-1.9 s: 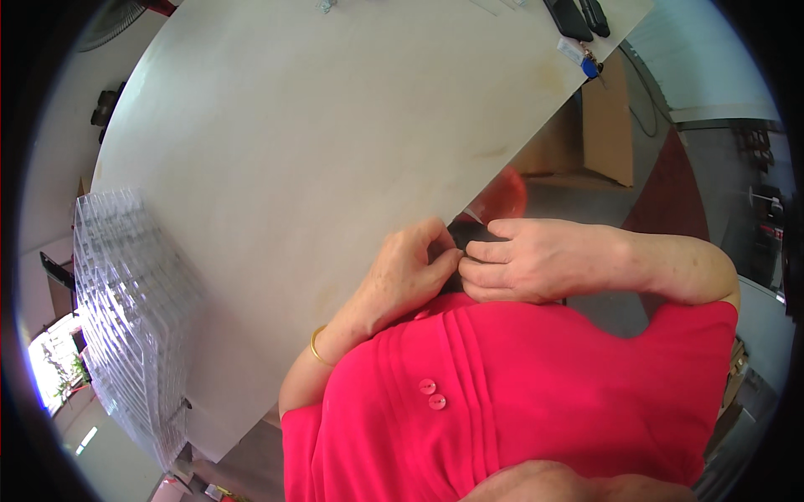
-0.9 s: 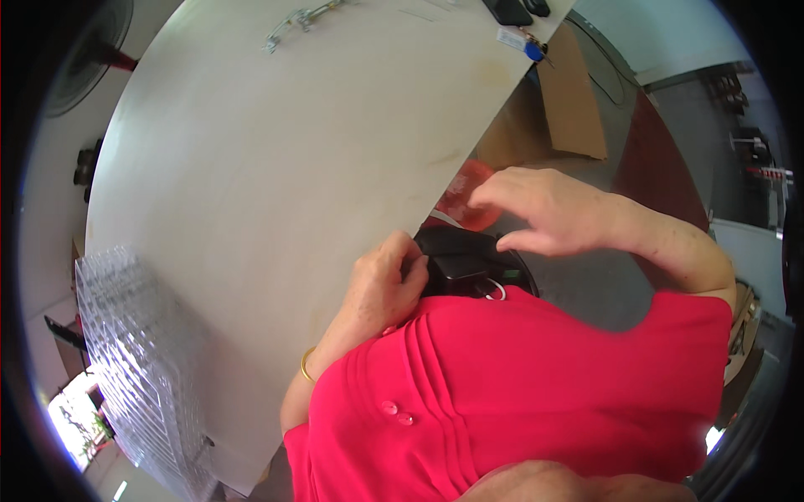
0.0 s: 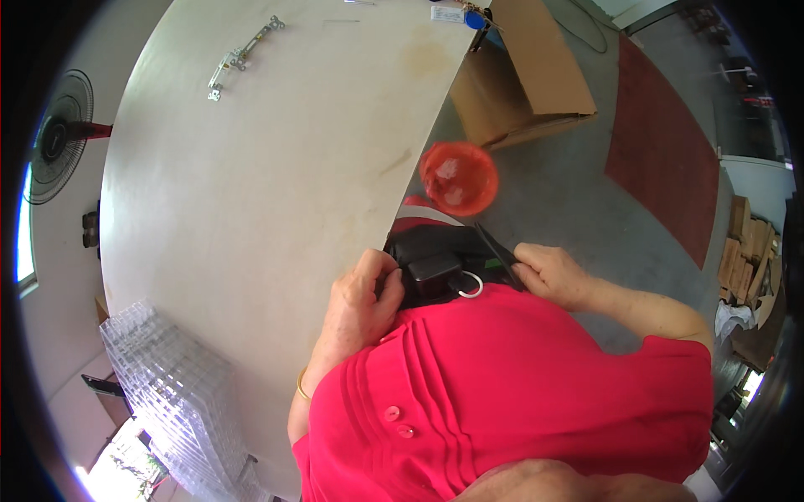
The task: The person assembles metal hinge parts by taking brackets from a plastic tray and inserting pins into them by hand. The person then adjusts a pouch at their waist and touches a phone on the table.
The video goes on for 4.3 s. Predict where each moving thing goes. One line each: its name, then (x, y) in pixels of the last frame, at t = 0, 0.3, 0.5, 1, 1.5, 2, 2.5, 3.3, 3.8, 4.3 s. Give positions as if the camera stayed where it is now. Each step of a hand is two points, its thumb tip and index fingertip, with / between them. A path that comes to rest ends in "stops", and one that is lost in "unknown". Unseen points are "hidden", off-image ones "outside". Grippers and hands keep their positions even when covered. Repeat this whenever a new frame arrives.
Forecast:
left hand: (396, 274)/(389, 270) (384, 282)/(378, 280) (379, 289)/(375, 286) (388, 279)/(384, 276) (395, 278)/(390, 275) (403, 307)/(422, 283) (408, 315)/(420, 274) (427, 307)/(407, 265) (419, 295)/(384, 285) (401, 270)/(389, 272)
right hand: (515, 273)/(524, 267) (509, 264)/(519, 260) (504, 263)/(512, 260) (515, 274)/(519, 262) (571, 286)/(559, 283) (504, 297)/(500, 289) (483, 286)/(474, 284) (483, 287)/(434, 259) (476, 277)/(418, 283) (488, 273)/(427, 282)

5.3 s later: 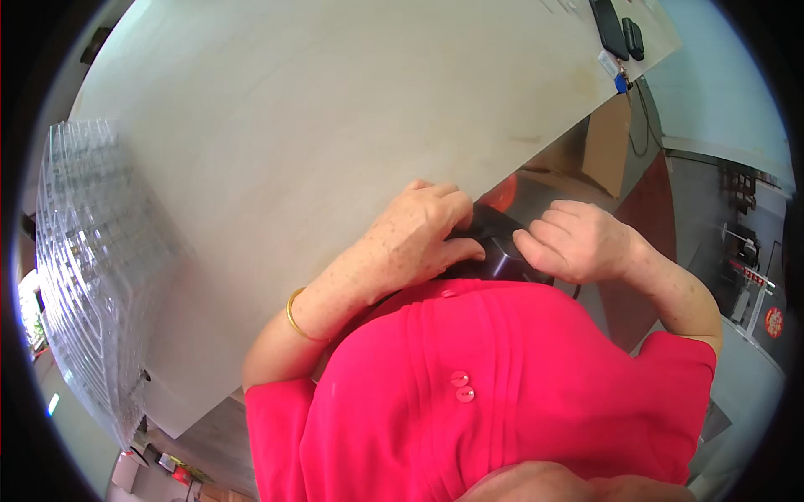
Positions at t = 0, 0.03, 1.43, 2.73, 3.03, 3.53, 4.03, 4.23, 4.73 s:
left hand: (471, 254)/(455, 230) (470, 254)/(456, 230) (459, 232)/(463, 227) (462, 216)/(469, 212) (471, 245)/(505, 214) (471, 260)/(501, 206) (470, 258)/(498, 203) (475, 253)/(506, 206) (476, 246)/(494, 204)
right hand: (542, 241)/(533, 235) (542, 241)/(533, 235) (535, 265)/(541, 230) (537, 267)/(521, 262) (552, 254)/(526, 249) (549, 238)/(517, 233) (548, 240)/(519, 223) (550, 244)/(521, 222) (554, 239)/(509, 208)

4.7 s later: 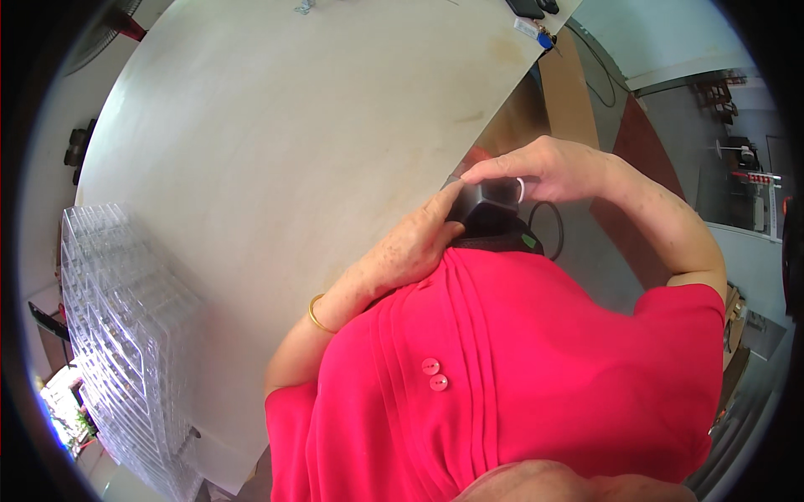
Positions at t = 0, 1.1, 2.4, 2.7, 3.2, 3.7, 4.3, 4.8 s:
left hand: (457, 227)/(461, 186) (454, 220)/(456, 178) (448, 211)/(458, 175) (447, 210)/(458, 175) (449, 212)/(459, 176) (450, 233)/(457, 197) (436, 223)/(428, 224) (441, 237)/(436, 237)
right hand: (524, 197)/(469, 182) (506, 196)/(463, 170) (502, 191)/(457, 157) (503, 188)/(458, 156) (507, 189)/(459, 157) (517, 203)/(471, 191) (502, 222)/(460, 228) (506, 248)/(472, 230)

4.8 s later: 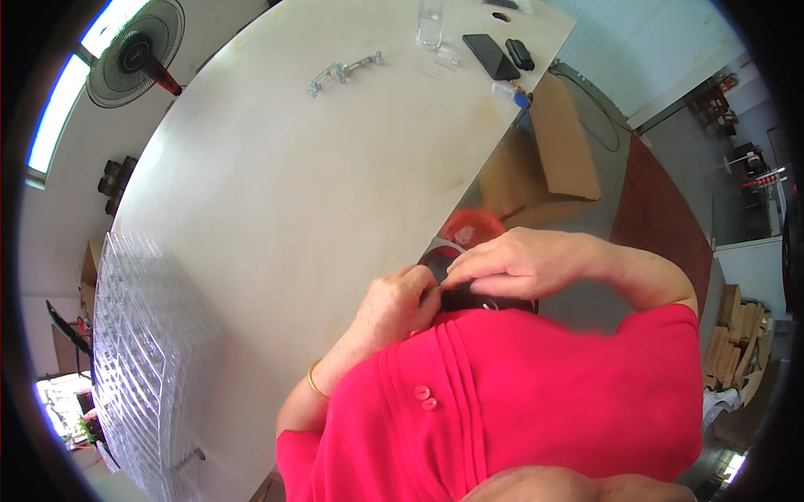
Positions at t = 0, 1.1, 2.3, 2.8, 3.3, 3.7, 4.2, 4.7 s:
bunch of metal hinge parts: (342, 70) (342, 70) (342, 70) (342, 70) (342, 70) (368, 63) (388, 52) (381, 54)
left hand: (431, 291)/(426, 291) (367, 387)/(367, 381) (474, 295)/(466, 297) (471, 273)/(472, 272) (410, 263)/(403, 268) (408, 264)/(404, 267) (405, 256)/(400, 261) (411, 253)/(406, 258)
right hand: (483, 296)/(452, 282) (430, 312)/(428, 301) (543, 288)/(529, 286) (430, 244)/(421, 245) (324, 103)/(301, 100) (357, 84)/(336, 84) (372, 67)/(356, 63) (479, 71)/(496, 53)

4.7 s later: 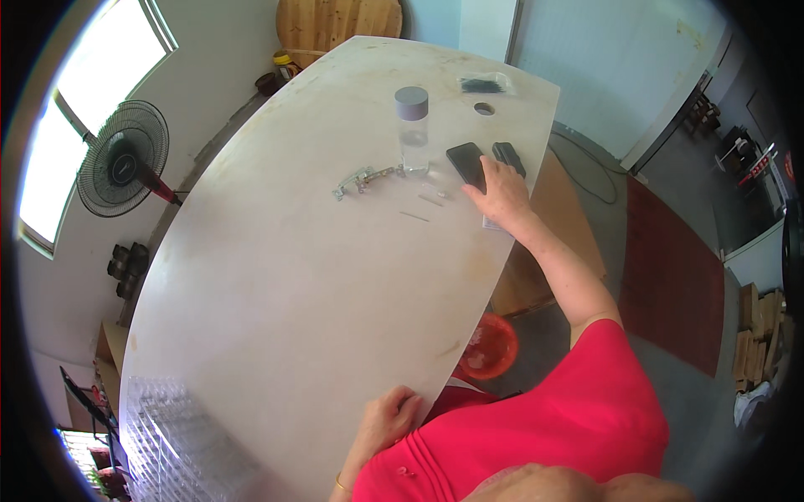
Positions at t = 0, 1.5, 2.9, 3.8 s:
right hand: (468, 186)/(484, 159) (460, 182)/(485, 157) (462, 183)/(483, 157) (509, 156)/(526, 148)

